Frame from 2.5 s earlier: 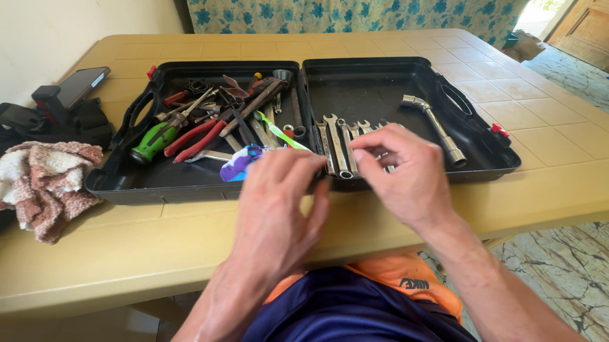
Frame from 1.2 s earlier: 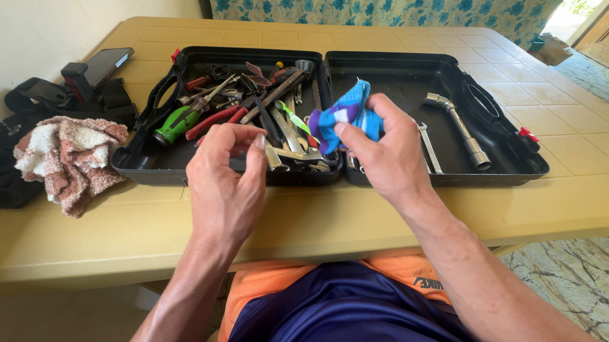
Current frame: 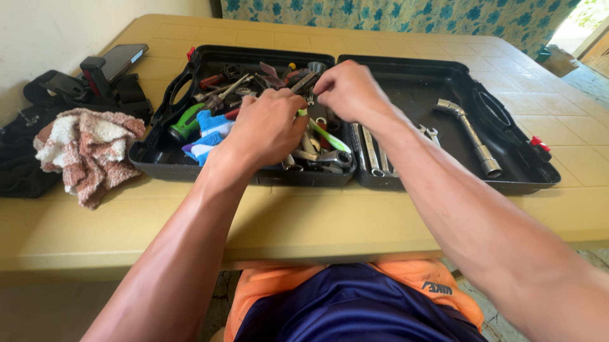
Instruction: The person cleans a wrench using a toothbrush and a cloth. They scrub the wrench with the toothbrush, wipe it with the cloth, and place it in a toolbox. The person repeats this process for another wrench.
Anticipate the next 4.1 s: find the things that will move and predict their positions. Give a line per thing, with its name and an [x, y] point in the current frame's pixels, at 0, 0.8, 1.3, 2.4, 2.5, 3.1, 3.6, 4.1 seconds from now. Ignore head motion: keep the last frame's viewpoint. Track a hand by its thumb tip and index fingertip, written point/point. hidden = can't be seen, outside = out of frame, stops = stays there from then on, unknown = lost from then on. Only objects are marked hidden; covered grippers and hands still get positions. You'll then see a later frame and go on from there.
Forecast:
rusty metal hammer: [303, 82] [288, 62] [300, 73] [288, 86] stops
left hand: [305, 118]/[301, 110] [301, 103]/[297, 99] [315, 114]/[300, 108] [299, 137]/[282, 127] [299, 137]/[281, 124] [299, 143]/[280, 124] [285, 135]/[268, 115] [285, 127]/[288, 123]
right hand: [321, 99]/[318, 91] [311, 96]/[305, 91] [313, 99]/[316, 97] [307, 112]/[319, 111] [307, 112]/[316, 111] [309, 113]/[320, 114] [325, 107]/[324, 103] [310, 107]/[302, 107]

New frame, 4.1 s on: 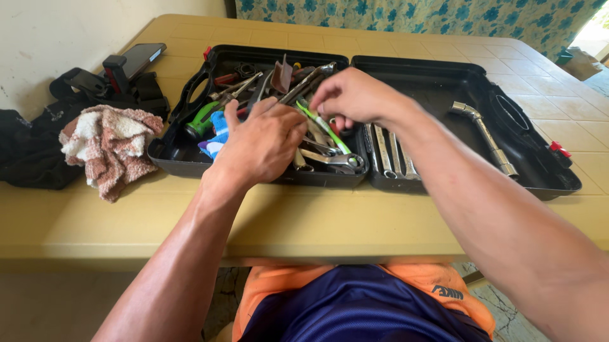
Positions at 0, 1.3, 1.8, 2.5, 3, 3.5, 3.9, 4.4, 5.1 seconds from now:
blue, purple and white cloth: [215, 135] [215, 135] [215, 135] [215, 135] [230, 145] [242, 153] [328, 127] [342, 122] [311, 125]
silver combination wrench: hidden hidden hidden hidden hidden hidden hidden [303, 114] [265, 80]
long combination wrench: hidden hidden [310, 122] [332, 79] [306, 125] [326, 123] stops
small thin wrench: hidden hidden hidden hidden [256, 95] [305, 124] hidden hidden hidden
rusty metal hammer: [303, 85] [294, 103] [284, 107] [306, 96] stops
left hand: [296, 130]/[299, 126] [317, 143]/[310, 129] [311, 145]/[310, 129] [271, 129]/[278, 116] [246, 110]/[249, 104] [234, 131]/[224, 130] [301, 85]/[305, 95] [292, 133]/[286, 136] [258, 95]/[254, 111]
right hand: [321, 111]/[313, 110] [304, 114]/[322, 111] [307, 103]/[316, 107] [344, 47]/[348, 32] [314, 112]/[315, 92] [326, 102]/[324, 97] [317, 107]/[316, 90] [332, 105]/[347, 86] [298, 104]/[315, 91]

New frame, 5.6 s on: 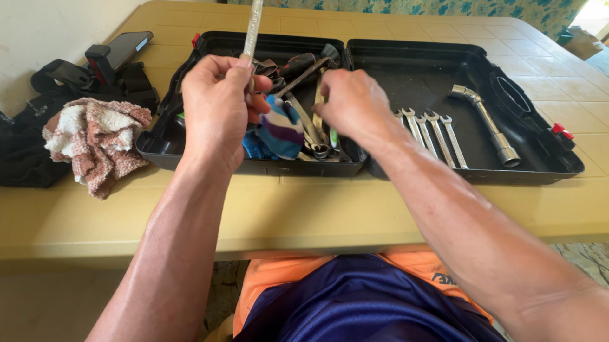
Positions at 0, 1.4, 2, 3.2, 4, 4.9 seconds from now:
blue, purple and white cloth: [276, 131] [276, 131] [276, 131] [253, 122] [194, 143] [194, 143]
green and white toothbrush: [333, 136] [326, 96] [365, 66] [335, 85] [300, 107] [338, 96]
silver combination wrench: [251, 40] [297, 89] [317, 76] [241, 92] [293, 82] [290, 100]
left hand: [243, 62]/[248, 71] [277, 101]/[278, 109] [304, 86]/[298, 95] [225, 96]/[219, 103] [266, 97]/[270, 108] [268, 104]/[266, 114]
right hand: [316, 111]/[328, 96] [346, 116]/[342, 121] [373, 93]/[371, 96] [351, 110]/[345, 113] [322, 125]/[314, 117] [353, 109]/[355, 100]

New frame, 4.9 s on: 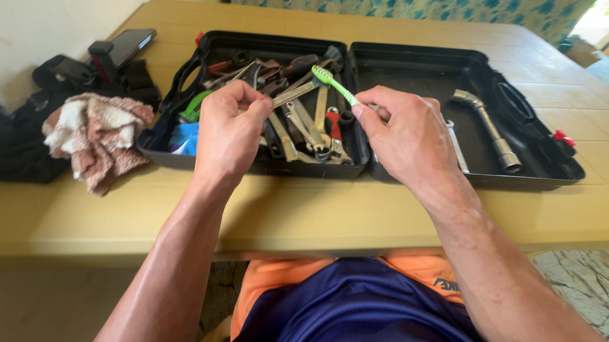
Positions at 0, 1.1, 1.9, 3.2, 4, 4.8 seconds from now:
green and white toothbrush: [341, 90] [322, 100] [346, 97] [336, 95] [332, 104] [335, 104]
silver combination wrench: [290, 95] [299, 109] [296, 101] [307, 106] [313, 84] [306, 91]
left hand: [269, 98]/[266, 109] [281, 111]/[274, 117] [283, 105]/[276, 112] [290, 115]/[289, 117] [289, 99]/[289, 110] [286, 99]/[287, 108]
right hand: [355, 105]/[356, 97] [340, 118]/[340, 121] [362, 112]/[361, 113] [355, 119]/[353, 112] [353, 125]/[348, 115] [354, 128]/[353, 120]

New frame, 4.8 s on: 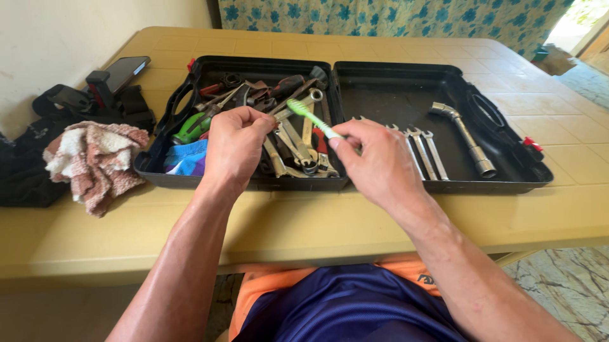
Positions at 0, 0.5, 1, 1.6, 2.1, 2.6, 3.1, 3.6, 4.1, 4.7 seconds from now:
green and white toothbrush: [317, 123] [333, 120] [312, 116] [327, 120] [330, 108] [325, 117] [316, 118] [327, 127] [321, 119] [338, 125]
silver combination wrench: [289, 111] [288, 116] [291, 115] [291, 117] [295, 112] [296, 115] [301, 117] [296, 124] [295, 115] [297, 126]
left hand: [271, 119]/[273, 127] [271, 123]/[270, 131] [274, 122]/[273, 132] [276, 121]/[275, 129] [278, 121]/[279, 128] [279, 123]/[278, 130] [283, 122]/[281, 125] [279, 126]/[277, 133] [281, 121]/[278, 127] [285, 127]/[282, 129]
right hand: [335, 144]/[335, 137] [346, 139]/[348, 135] [331, 140]/[329, 131] [340, 136]/[340, 127] [348, 131]/[349, 121] [342, 140]/[342, 131] [333, 138]/[331, 127] [340, 144]/[345, 135] [336, 145]/[339, 134] [348, 145]/[352, 132]

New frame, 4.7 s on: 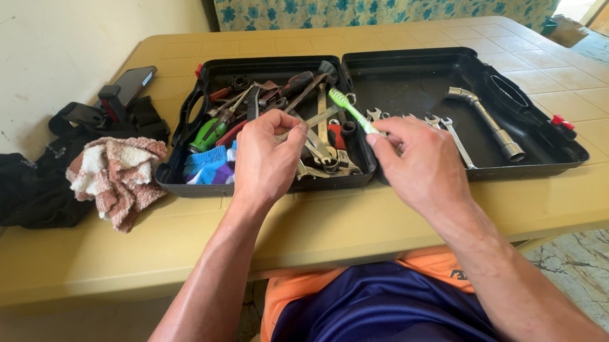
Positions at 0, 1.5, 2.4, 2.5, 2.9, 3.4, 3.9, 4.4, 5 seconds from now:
green and white toothbrush: [358, 116] [331, 133] [347, 120] [340, 120] [328, 129] [332, 131] [354, 122] [366, 113] [361, 101]
left hand: [303, 122]/[300, 124] [288, 127]/[289, 126] stops
right hand: [370, 136]/[373, 123] [350, 153]/[347, 142] [357, 137]/[360, 125] [362, 143]/[361, 132] [350, 150]/[348, 140] [356, 154]/[354, 148] [364, 139]/[367, 129] [377, 128]/[379, 116] [376, 125]/[378, 112]

